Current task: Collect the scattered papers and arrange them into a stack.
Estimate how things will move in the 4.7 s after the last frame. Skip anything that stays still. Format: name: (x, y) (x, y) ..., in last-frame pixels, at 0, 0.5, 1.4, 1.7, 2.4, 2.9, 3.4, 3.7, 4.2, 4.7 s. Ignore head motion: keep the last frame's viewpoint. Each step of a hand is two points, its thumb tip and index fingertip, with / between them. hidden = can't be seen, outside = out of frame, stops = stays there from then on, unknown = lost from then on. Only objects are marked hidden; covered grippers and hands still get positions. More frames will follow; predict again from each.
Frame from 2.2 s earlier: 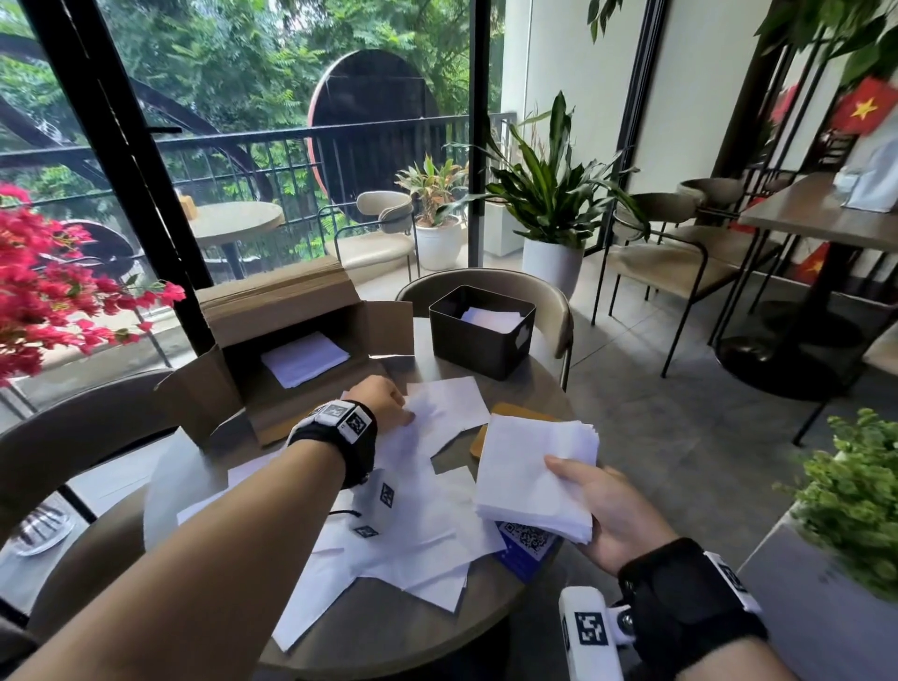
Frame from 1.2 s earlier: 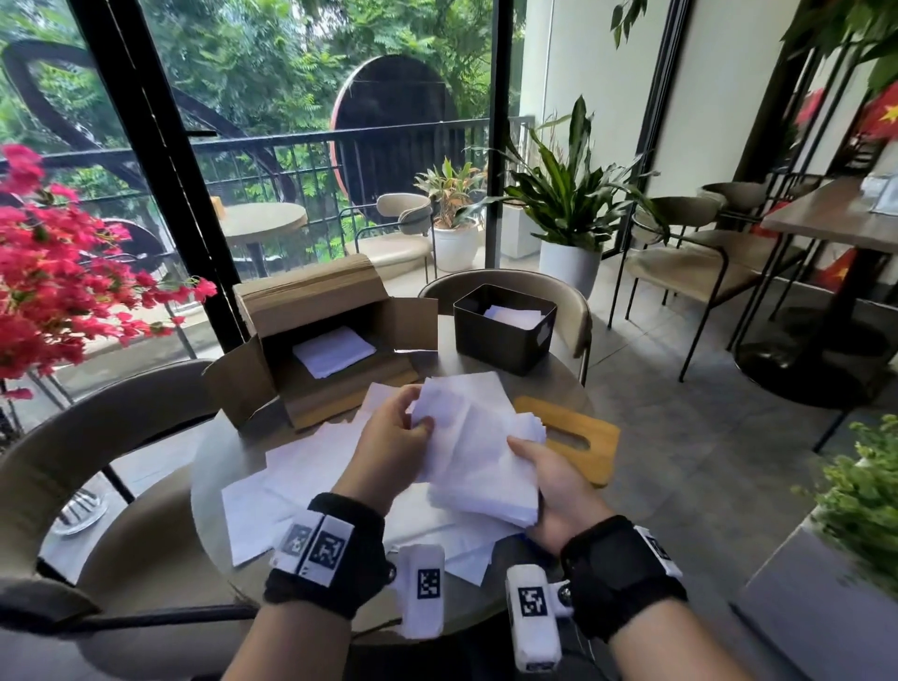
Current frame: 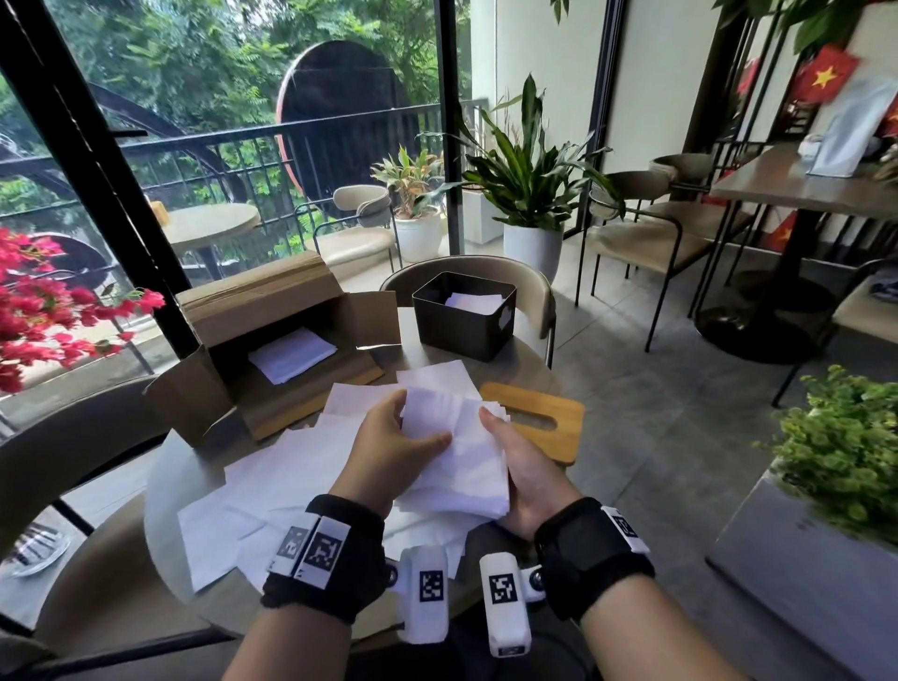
white paper napkin: (439, 382) (439, 382) (441, 388) (435, 385) (403, 374) (453, 439) (450, 446) hidden hidden hidden
left hand: (452, 435)/(438, 406) (436, 409)/(415, 382) (454, 387)/(434, 367) (439, 381)/(428, 369) (403, 362)/(413, 363) (448, 418)/(450, 416) (459, 427)/(431, 414) (436, 416)/(412, 408) (382, 398)/(375, 367) (373, 398)/(365, 386)
right hand: (480, 410)/(438, 433) (462, 446)/(448, 446) (461, 446)/(456, 449) (463, 444)/(455, 449) (470, 436)/(455, 442) (508, 400)/(445, 418) (463, 441)/(450, 445) stops

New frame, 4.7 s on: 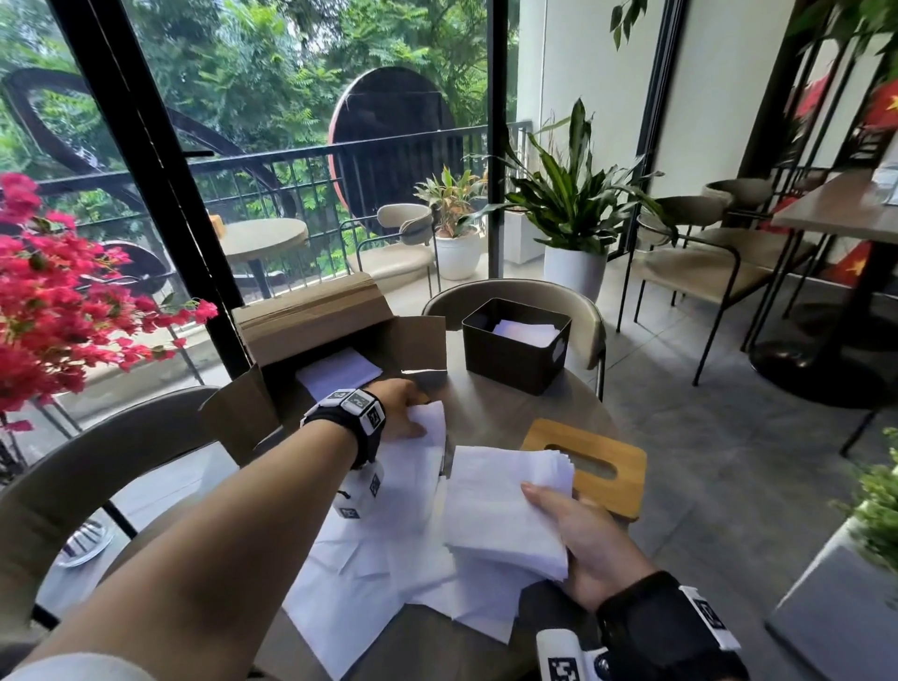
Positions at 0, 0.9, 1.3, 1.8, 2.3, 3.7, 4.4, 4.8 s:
stack of white paper napkins: (508, 506) (509, 502) (526, 508) (519, 504) (517, 505) (508, 494) (512, 497) (522, 497)
white paper napkin: (417, 435) (456, 391) (532, 478) (567, 530) (572, 517) hidden hidden hidden
left hand: (418, 427)/(411, 414) (425, 364)/(440, 361) (468, 445)/(465, 435) (497, 442)/(479, 434) (490, 449)/(488, 440) (472, 450)/(468, 460) (502, 432)/(490, 449) (527, 449)/(495, 434)
right hand: (519, 486)/(507, 483) (524, 480)/(510, 481) (534, 471)/(510, 477) (540, 468)/(508, 474) (550, 449)/(510, 461) (533, 464)/(513, 473) (534, 473)/(515, 475) (529, 480)/(510, 476)

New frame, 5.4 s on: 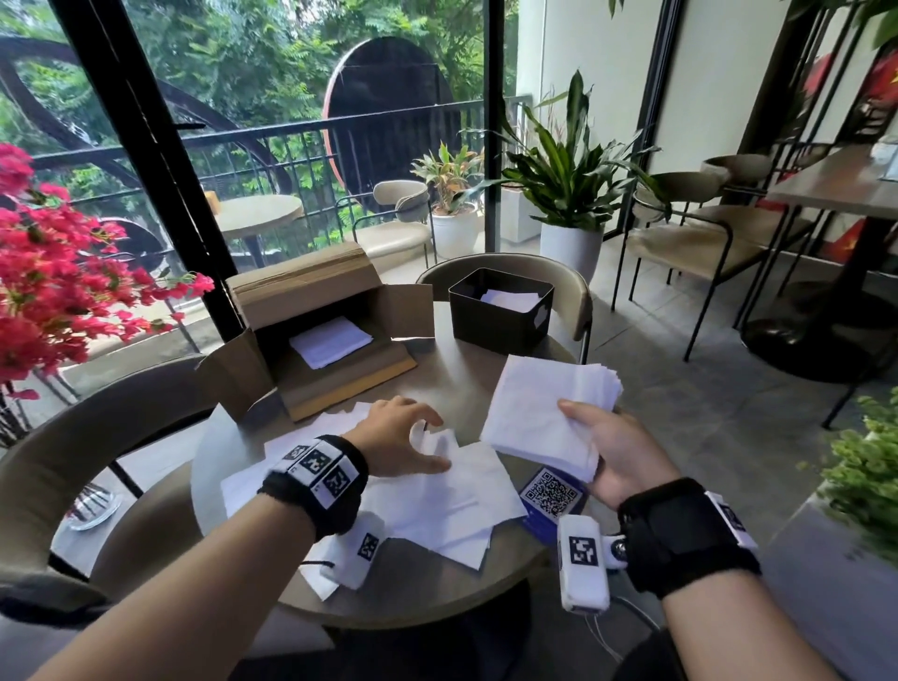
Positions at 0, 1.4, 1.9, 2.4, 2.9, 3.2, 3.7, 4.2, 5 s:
stack of white paper napkins: (550, 414) (547, 448) (545, 449) (544, 449) (544, 449) (544, 449) (557, 447) (567, 451) (564, 430)
white paper napkin: (438, 452) (438, 452) (438, 452) (438, 452) (438, 452) (438, 452) (438, 452) (465, 472) (496, 367)
white paper napkin: (428, 508) (465, 502) (461, 494) (451, 485) (445, 483) (427, 492) stops
left hand: (448, 464)/(440, 427) (480, 538)/(487, 497) (434, 530)/(468, 514) (444, 519)/(432, 512) (433, 523)/(420, 518) (438, 492)/(433, 498) (488, 468)/(475, 441) (479, 461)/(473, 446) (449, 332)/(473, 337)
right hand: (554, 405)/(545, 399) (553, 441)/(542, 436) (550, 444)/(543, 441) (551, 443)/(544, 439) (552, 442)/(547, 438) (552, 441)/(549, 436) (566, 442)/(561, 433) (579, 444)/(572, 434) (576, 422)/(565, 414)

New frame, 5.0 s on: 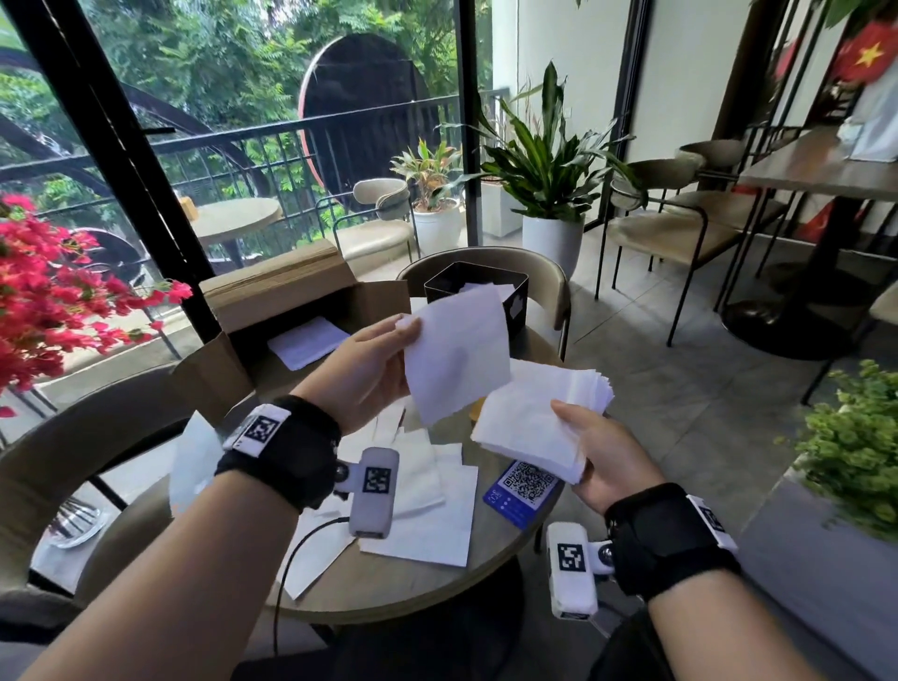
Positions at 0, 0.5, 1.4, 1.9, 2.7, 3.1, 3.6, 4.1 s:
stack of white paper napkins: (540, 416) (484, 420) (490, 422) (482, 436) stops
white paper napkin: (457, 354) (475, 399) hidden hidden hidden hidden hidden hidden
white paper napkin: (332, 439) (332, 439) (332, 439) (332, 439) (327, 443) (332, 379) (457, 422) (469, 423)
left hand: (418, 323)/(442, 328) (457, 355)/(461, 364) (336, 422)/(328, 407) (344, 449)/(346, 411) (339, 443)/(336, 418) (328, 367)/(341, 363) (437, 399)/(442, 400) (462, 403)/(457, 395)
right hand: (551, 407)/(541, 400) (529, 367)/(475, 379) (496, 405)/(485, 402) (487, 420)/(476, 421) (489, 421)/(482, 420) (486, 421)/(480, 419) (492, 401)/(467, 417) (485, 415)/(471, 421)

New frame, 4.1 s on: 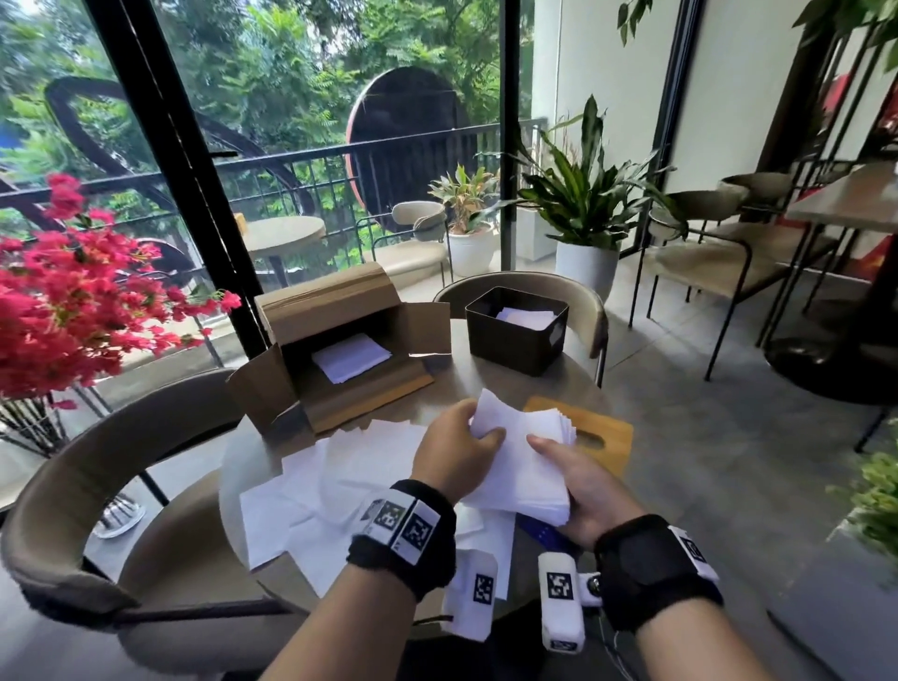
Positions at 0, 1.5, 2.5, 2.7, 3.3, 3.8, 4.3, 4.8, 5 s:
white paper napkin: hidden (409, 449) (513, 428) (508, 446) (510, 450) (507, 452) hidden hidden hidden
white paper napkin: (368, 458) (368, 458) (368, 458) (368, 458) (368, 458) (368, 458) (368, 458) (324, 464) (323, 462)
left hand: (503, 429)/(497, 420) (416, 444)/(414, 428) (488, 399)/(486, 421) (486, 410)/(489, 429) (493, 412)/(487, 427) (491, 420)/(474, 431) (366, 472)/(370, 444) (373, 470)/(368, 442) (377, 449)/(371, 440)
right hand: (525, 442)/(509, 447) (524, 450)/(512, 450) (527, 430)/(498, 429) (559, 413)/(509, 424) (526, 437)/(513, 441) (523, 445)/(514, 448) stops

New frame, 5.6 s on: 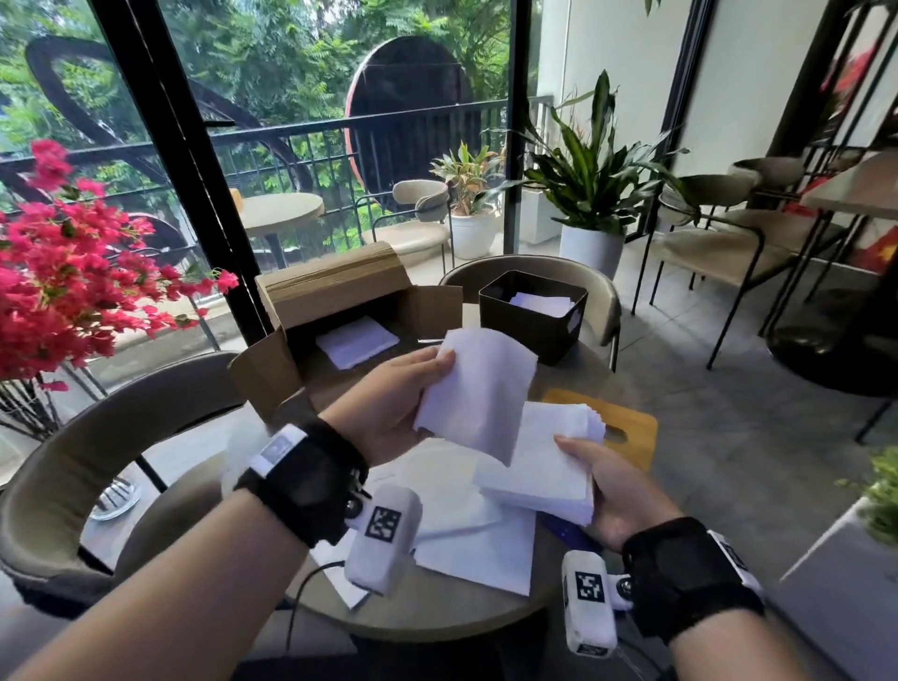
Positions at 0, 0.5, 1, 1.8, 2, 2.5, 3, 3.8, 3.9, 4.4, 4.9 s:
stack of white paper napkins: (544, 459) (553, 460) (549, 454) (549, 454) (548, 451) (549, 454) (547, 454) (559, 463) (562, 462) (576, 460) (561, 453)
white paper napkin: (477, 392) (577, 437) (579, 448) hidden hidden hidden hidden hidden hidden hidden hidden
white paper napkin: hidden (345, 464) (345, 464) (345, 464) (345, 464) (352, 460) (343, 438) (572, 460) (579, 459) (606, 426) (564, 424)
left hand: (454, 354)/(479, 358) (517, 386)/(499, 407) (514, 402)/(498, 428) (378, 425)/(396, 408) (373, 461)/(379, 431) (366, 473)/(382, 447) (342, 407)/(326, 433) (562, 420)/(535, 451) (567, 429)/(546, 451) (582, 414)/(565, 423) (597, 433)/(592, 441)
right hand: (555, 440)/(537, 440) (569, 427)/(534, 430) (598, 402)/(547, 417) (559, 442)/(542, 439) (558, 438)/(542, 436) (557, 441)/(539, 440) (554, 443)/(541, 446) (562, 436)/(533, 436) (562, 436)/(534, 438) (577, 428)/(541, 430) (582, 416)/(541, 422)

